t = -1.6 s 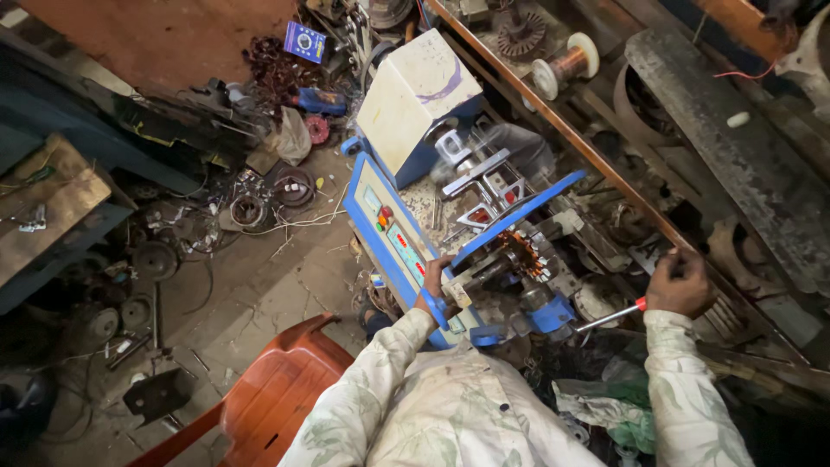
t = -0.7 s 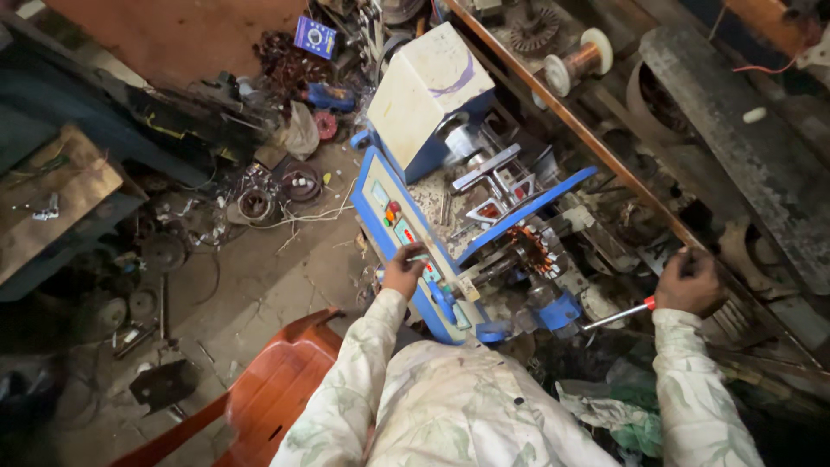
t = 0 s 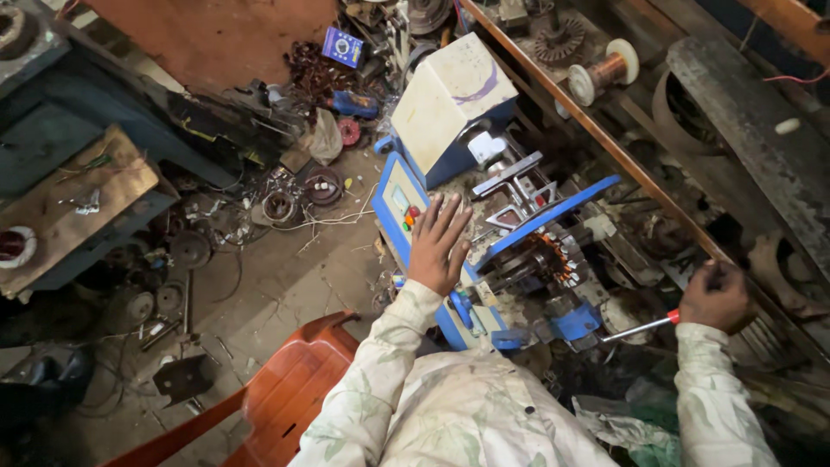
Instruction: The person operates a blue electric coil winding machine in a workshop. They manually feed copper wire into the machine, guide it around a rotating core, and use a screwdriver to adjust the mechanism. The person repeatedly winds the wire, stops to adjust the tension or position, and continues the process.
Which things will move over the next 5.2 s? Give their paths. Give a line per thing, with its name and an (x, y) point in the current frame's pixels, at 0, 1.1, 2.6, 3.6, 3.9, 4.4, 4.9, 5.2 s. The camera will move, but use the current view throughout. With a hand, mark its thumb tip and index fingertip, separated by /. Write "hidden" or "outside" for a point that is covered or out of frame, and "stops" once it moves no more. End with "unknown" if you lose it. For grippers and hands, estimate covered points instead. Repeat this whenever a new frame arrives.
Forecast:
red-handled metal lever: (664, 320) (664, 320) (664, 320) (664, 320) (669, 324) (620, 373) (628, 409) (628, 409)
bent metal wire-guide arm: hidden (472, 201) (553, 143) stops
left hand: (467, 241)/(467, 208) (455, 151)/(476, 156) (501, 218)/(511, 195) (555, 233)/(565, 226) (562, 235)/(566, 224) (560, 230)/(566, 213) (541, 223)/(559, 212) (545, 235)/(562, 218)
right hand: (710, 268)/(711, 273) (702, 266)/(713, 276) (571, 248)/(564, 226) (602, 242)/(607, 225) (692, 290)/(700, 293) (624, 392)/(612, 385) (574, 272)/(585, 246) (586, 281)/(594, 262)

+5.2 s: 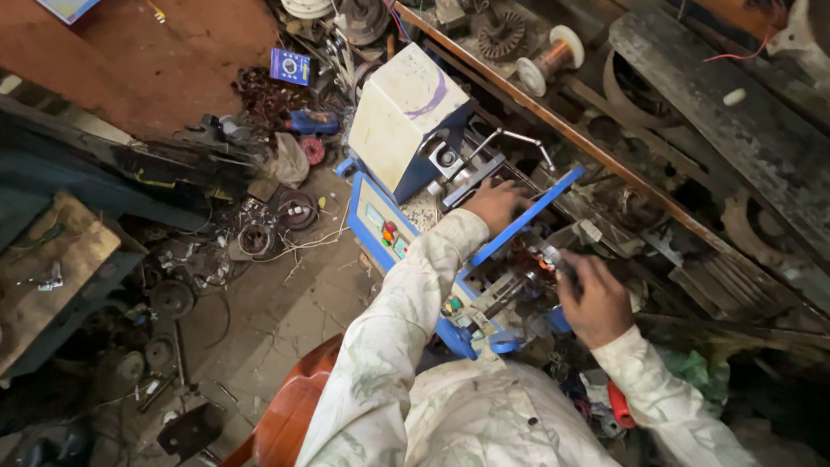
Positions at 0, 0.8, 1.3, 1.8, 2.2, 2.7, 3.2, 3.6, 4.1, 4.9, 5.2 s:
left hand: (518, 231)/(532, 211) (485, 252)/(486, 245) (564, 294)/(550, 263) (559, 296)/(555, 266) (521, 305)/(556, 272) (523, 304)/(552, 272) (503, 298)/(505, 263) (450, 225)/(455, 227) (466, 225)/(472, 219) (458, 220)/(465, 224) (457, 221)/(467, 222)
right hand: (562, 275)/(567, 255) (573, 258)/(577, 242) (574, 253)/(573, 255) (574, 254)/(575, 257) (575, 254)/(576, 257) (574, 254)/(575, 255) (547, 229)/(556, 233) (529, 218)/(537, 218) (546, 219)/(556, 228) (537, 275)/(562, 249) (540, 258)/(549, 236)

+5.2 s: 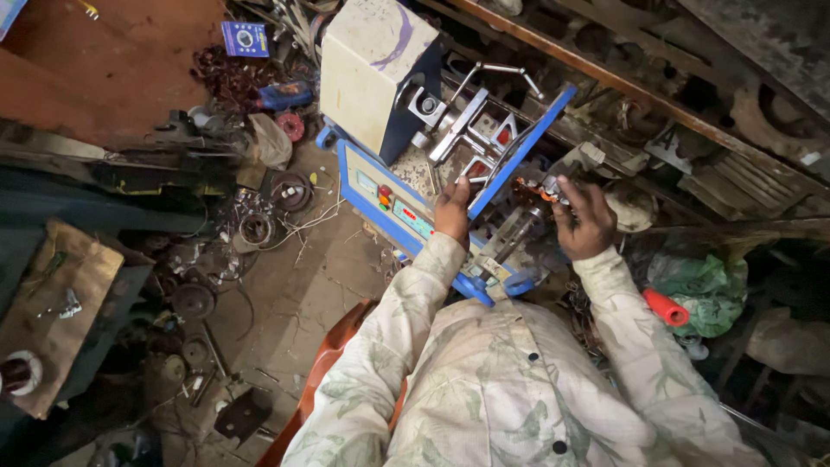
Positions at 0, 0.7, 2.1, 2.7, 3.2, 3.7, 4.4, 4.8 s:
red-handled metal lever: (651, 298) (651, 298) (688, 279) (706, 244) (686, 244) (686, 244) (695, 209) (684, 217)
right hand: (556, 203)/(563, 178) (544, 192)/(541, 170) (602, 251)/(623, 221) (636, 235)/(650, 214) (576, 191)/(562, 176) (580, 188)/(568, 177) (629, 211)/(627, 194) (581, 194)/(559, 176)

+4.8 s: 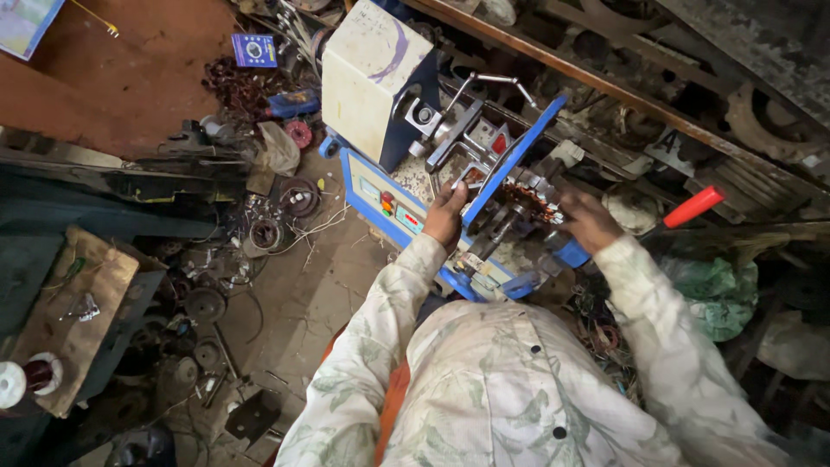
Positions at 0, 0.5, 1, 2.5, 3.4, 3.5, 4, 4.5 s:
left hand: (461, 184)/(472, 177) (466, 184)/(473, 178) (442, 193)/(442, 189) (479, 103)/(470, 79) (410, 261)/(397, 264) (421, 245)/(410, 244) (438, 243)/(408, 225) (411, 238)/(389, 213)
right hand: (569, 198)/(550, 181) (553, 185)/(539, 174) (639, 190)/(655, 184) (677, 165)/(687, 174) (673, 172)/(686, 178) (674, 175)/(683, 183) (659, 160)/(670, 169) (678, 166)/(692, 175)

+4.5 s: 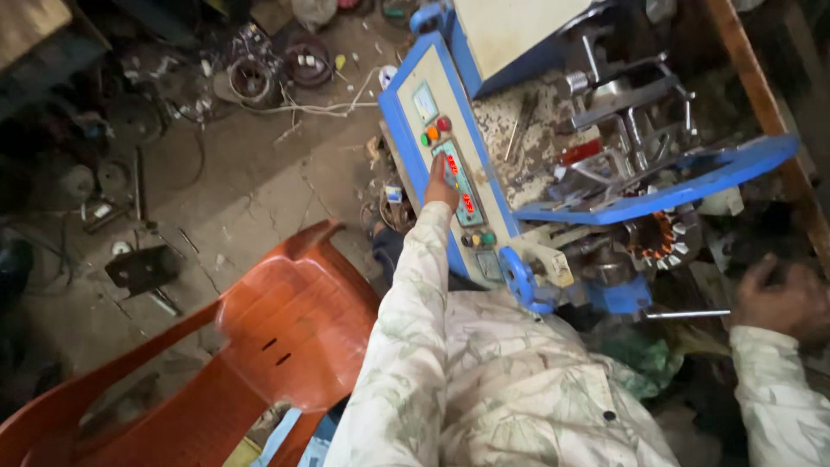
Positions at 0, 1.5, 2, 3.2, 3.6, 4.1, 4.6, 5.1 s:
left hand: (448, 189)/(442, 151) (540, 263)/(550, 209) (542, 269)/(549, 209) (527, 253)/(546, 207) (539, 265)/(555, 210) (536, 255)/(551, 207) (543, 260)/(548, 207) (547, 264)/(553, 208)
right hand: (771, 281)/(775, 296) (789, 281)/(784, 296) (779, 272)/(780, 291) (752, 259)/(753, 272) (818, 274)/(815, 283) (815, 267)/(810, 278) (817, 268)/(815, 278) (824, 268)/(817, 275)

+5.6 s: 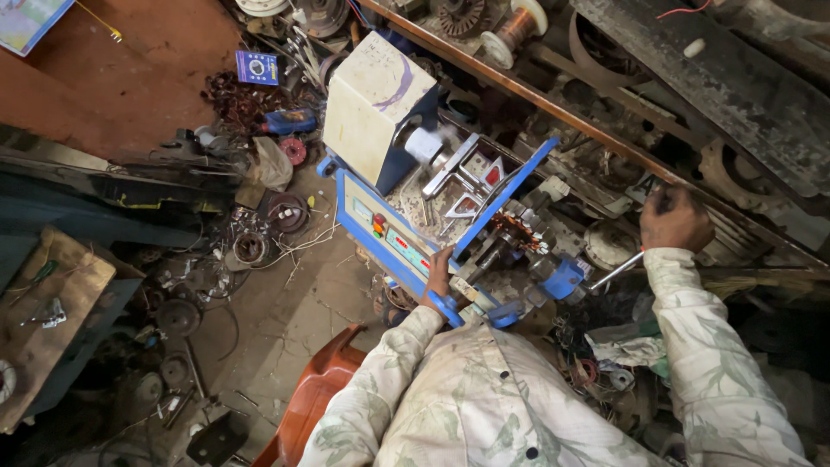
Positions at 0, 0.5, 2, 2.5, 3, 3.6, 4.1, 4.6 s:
copper-wound stator core: (519, 232) (519, 232) (500, 232) (502, 237) stops
left hand: (471, 289)/(451, 247) (463, 335)/(424, 274) (516, 271)/(532, 233) (523, 274)/(534, 235) (526, 276)/(539, 242) (516, 279)/(536, 249) stops
right hand: (659, 192)/(663, 198) (589, 225)/(609, 188) (619, 205)/(629, 214) (624, 217)/(642, 215) (626, 219)/(640, 217) (646, 197)/(656, 198) (664, 197)/(665, 198) (664, 197)/(666, 196)

